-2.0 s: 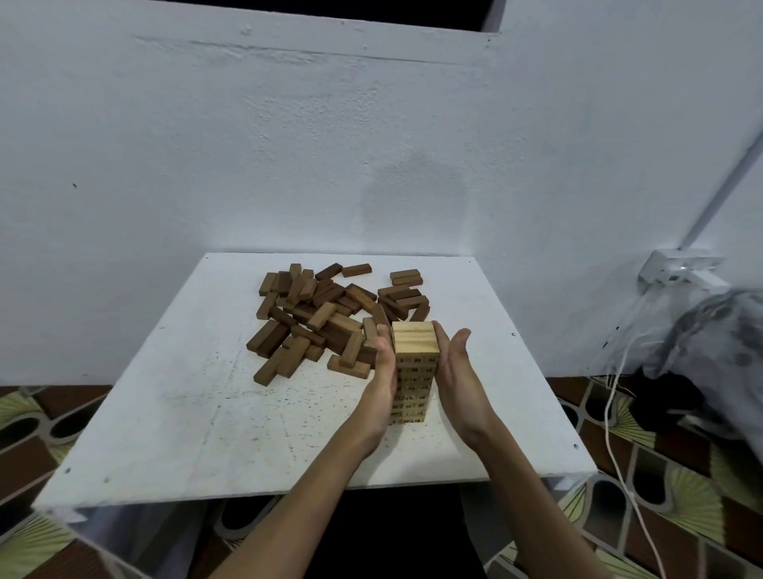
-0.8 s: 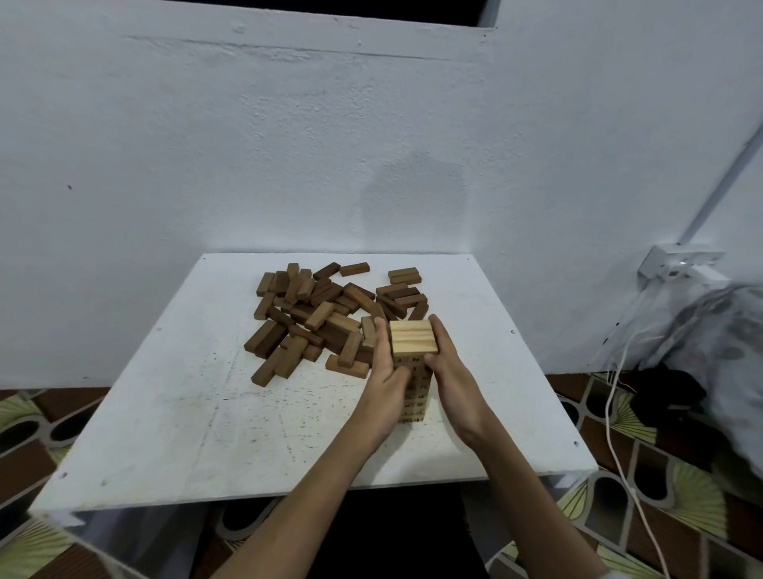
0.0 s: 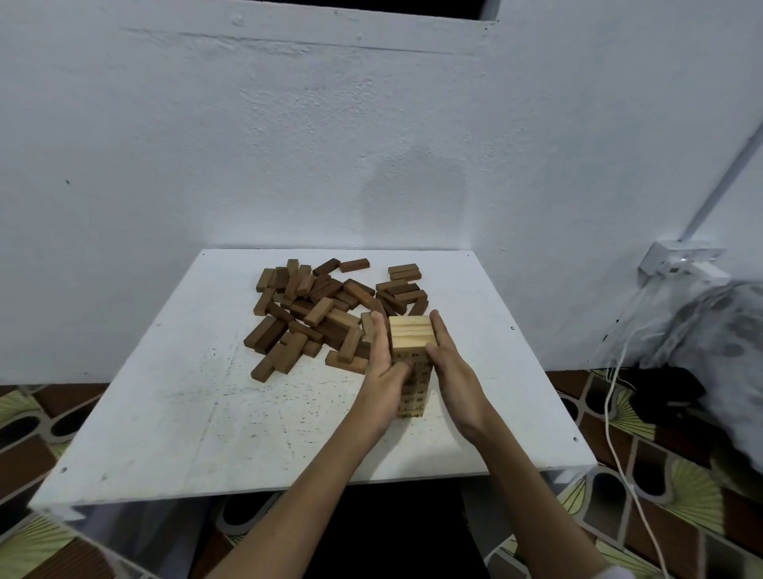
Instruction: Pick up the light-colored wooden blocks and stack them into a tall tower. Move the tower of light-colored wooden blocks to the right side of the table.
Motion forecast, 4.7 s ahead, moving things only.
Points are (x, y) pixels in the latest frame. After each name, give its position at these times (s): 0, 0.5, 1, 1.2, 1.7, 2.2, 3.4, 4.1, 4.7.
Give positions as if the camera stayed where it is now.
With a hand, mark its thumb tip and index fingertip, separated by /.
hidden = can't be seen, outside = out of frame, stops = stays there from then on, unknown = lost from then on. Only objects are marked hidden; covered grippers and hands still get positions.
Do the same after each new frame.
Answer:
light wooden block tower: (411, 364) (408, 367) (409, 367) (409, 367) (408, 368) (419, 364) (480, 298) stops
left hand: (400, 358)/(377, 305) (371, 417)/(369, 360) (400, 422)/(384, 352) (401, 418)/(391, 356) (402, 417)/(382, 346) (412, 411)/(398, 344) (470, 334)/(451, 290) (429, 340)/(422, 296) (294, 388)/(293, 366)
right hand: (429, 338)/(432, 306) (447, 388)/(442, 357) (407, 419)/(416, 351) (407, 417)/(409, 355) (411, 418)/(412, 357) (415, 413)/(417, 353) (473, 339)/(473, 301) (463, 363)/(502, 330) (343, 384)/(337, 352)

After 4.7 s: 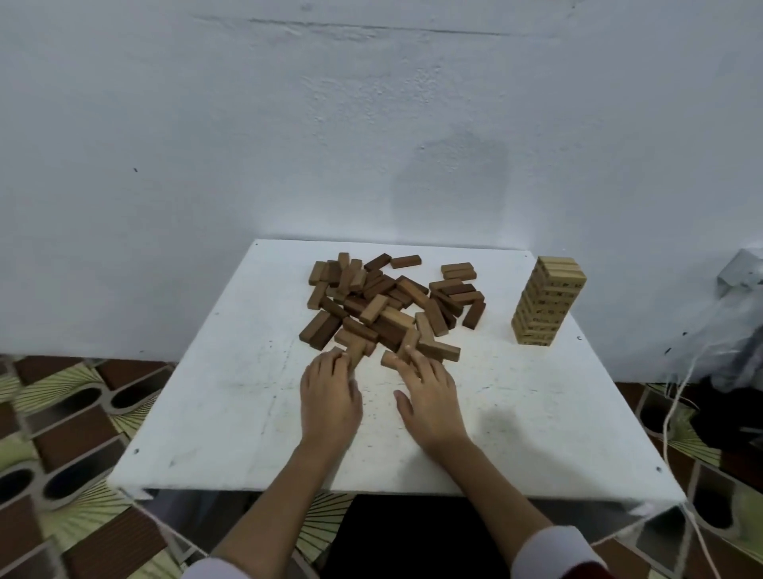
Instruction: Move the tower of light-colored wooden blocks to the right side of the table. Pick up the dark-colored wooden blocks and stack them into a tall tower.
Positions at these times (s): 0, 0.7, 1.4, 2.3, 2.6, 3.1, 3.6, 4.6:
brown wooden block: (337, 355) (351, 366) (385, 423) (396, 426) stops
brown wooden block: (355, 353) (366, 368) (402, 425) (414, 428) stops
brown wooden block: (396, 363) (395, 374) (420, 425) (431, 427) stops
brown wooden block: (314, 326) (314, 326) (314, 326) (314, 326) (314, 326) (314, 326) (310, 330) (316, 369)
dark brown wooden block: (325, 332) (325, 332) (325, 332) (325, 332) (325, 332) (325, 332) (324, 335) (327, 376)
reddish brown wooden block: (355, 341) (355, 341) (355, 341) (355, 341) (355, 341) (355, 341) (353, 341) (341, 385)
left hand: (349, 387)/(349, 364) (362, 380)/(364, 361) (402, 453)/(405, 401) (416, 459)/(408, 372) (416, 458)/(408, 372) (350, 387)/(344, 353) (328, 358)/(319, 332) (334, 406)/(311, 346)
right hand: (400, 387)/(395, 353) (405, 396)/(408, 381) (408, 451)/(412, 376) (412, 455)/(421, 374) (410, 453)/(419, 372) (424, 394)/(429, 363) (378, 362)/(358, 331) (345, 406)/(351, 358)

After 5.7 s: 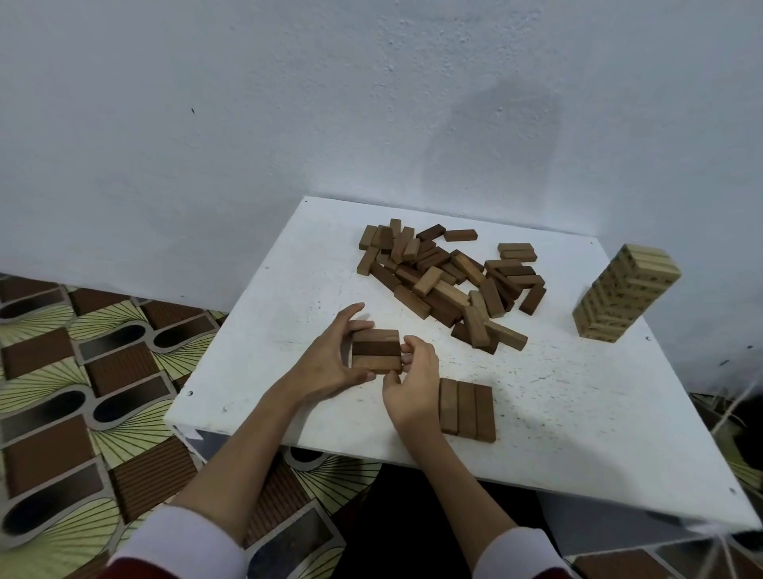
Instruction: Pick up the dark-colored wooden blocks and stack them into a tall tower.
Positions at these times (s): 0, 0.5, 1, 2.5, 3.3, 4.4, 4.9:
brown wooden block: (376, 335) (372, 333) (466, 379) (456, 368) stops
dark brown wooden block: (376, 349) (375, 344) (466, 394) (456, 383) stops
reddish brown wooden block: (376, 364) (379, 358) (466, 413) (457, 401) stops
left hand: (374, 376)/(366, 306) (379, 372)/(359, 299) (464, 427)/(459, 333) (452, 420)/(445, 327) (467, 425)/(426, 348) (449, 408)/(427, 349) (420, 394)/(425, 355)
right hand: (394, 374)/(401, 338) (390, 368)/(399, 325) (460, 424)/(471, 352) (457, 423)/(472, 340) (453, 416)/(490, 353) (472, 416)/(487, 356) (503, 381)/(500, 351)

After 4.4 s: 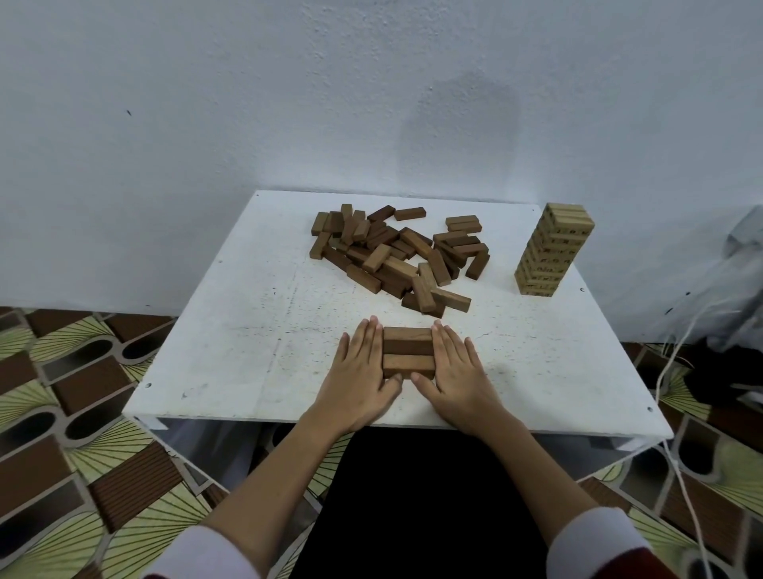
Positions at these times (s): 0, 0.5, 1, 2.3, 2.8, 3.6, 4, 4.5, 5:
brown wooden block: (364, 278) (364, 278) (368, 279) (318, 306) (315, 317) (311, 324) (310, 323) (383, 327) (391, 345)
medium brown wooden block: (423, 294) (423, 294) (421, 291) (341, 310) (334, 319) (327, 324) (327, 324) (401, 327) (409, 346)
dark brown wooden block: (392, 284) (392, 284) (392, 284) (358, 294) (344, 309) (340, 320) (338, 318) (416, 325) (425, 345)
left hand: (400, 369)/(376, 318) (371, 360)/(376, 325) (353, 288)/(361, 265) (323, 318)/(332, 304) (295, 320)/(306, 288) (328, 348)/(313, 280) (326, 348)/(313, 281) (399, 354)/(389, 272) (414, 374)/(402, 295)
right hand: (415, 370)/(432, 319) (441, 336)/(443, 313) (406, 302)/(423, 277) (368, 295)/(367, 281) (361, 300)/(356, 306) (329, 348)/(325, 286) (327, 345)/(318, 282) (401, 355)/(396, 279) (402, 375)/(413, 289)

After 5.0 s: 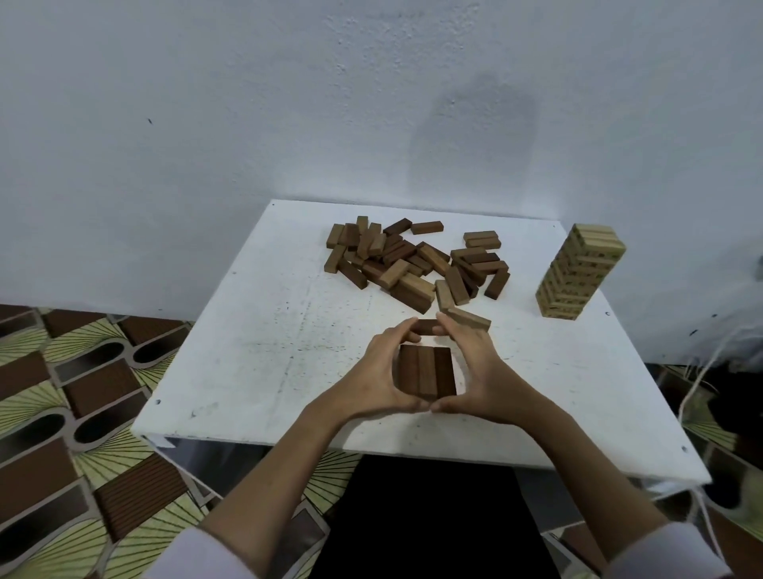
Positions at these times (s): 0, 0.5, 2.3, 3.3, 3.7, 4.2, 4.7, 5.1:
left hand: (432, 402)/(421, 317) (429, 406)/(410, 321) (393, 336)/(408, 327) (379, 333)/(404, 328) (406, 333)/(402, 329) (428, 394)/(404, 312) (429, 397)/(422, 308) (430, 398)/(420, 311)
right hand: (419, 402)/(432, 311) (421, 406)/(443, 323) (472, 347)/(448, 332) (479, 341)/(456, 328) (475, 345)/(448, 333) (426, 373)/(455, 318) (424, 398)/(432, 314) (421, 399)/(430, 316)

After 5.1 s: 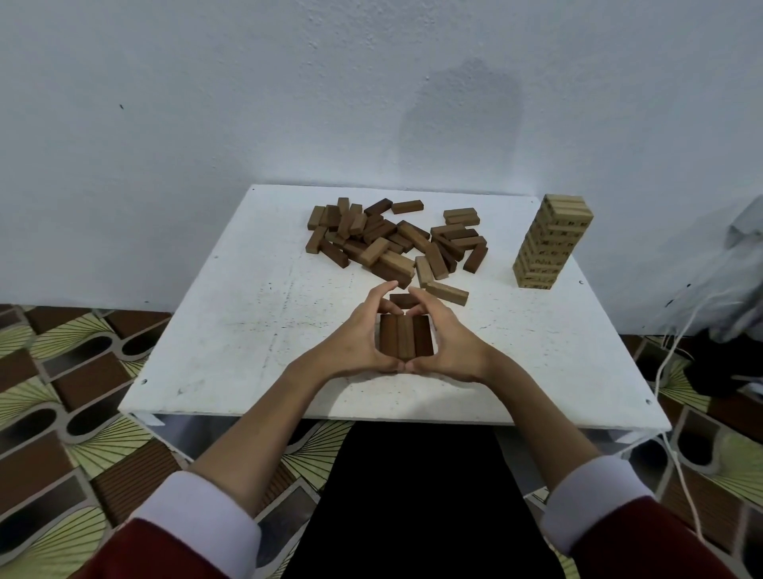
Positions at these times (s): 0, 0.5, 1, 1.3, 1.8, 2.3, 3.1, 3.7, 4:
tan brown wooden block: (374, 252) (374, 252) (374, 252) (373, 249) (376, 249) (309, 289) (295, 302) (303, 295) (311, 303)
dark brown wooden block: (405, 300) (405, 300) (405, 300) (405, 300) (401, 297) (378, 275) (309, 309) (307, 305) (305, 313)
pale brown wooden block: (447, 293) (447, 293) (444, 292) (437, 277) (413, 294) (395, 277) (333, 297) (323, 314) (312, 329)
left hand: (409, 365)/(397, 283) (409, 366)/(396, 283) (359, 279)/(365, 265) (368, 268)/(371, 241) (366, 256)/(365, 245) (304, 305)/(304, 287) (295, 304)/(295, 308) (331, 324)/(301, 289) (309, 338)/(305, 286)
right hand: (400, 366)/(408, 288) (401, 366)/(407, 288) (444, 291)/(446, 273) (441, 280)/(441, 276) (416, 304)/(414, 290) (401, 288)/(402, 275) (339, 299)/(346, 296) (345, 330)/(340, 293) (347, 341)/(350, 291)

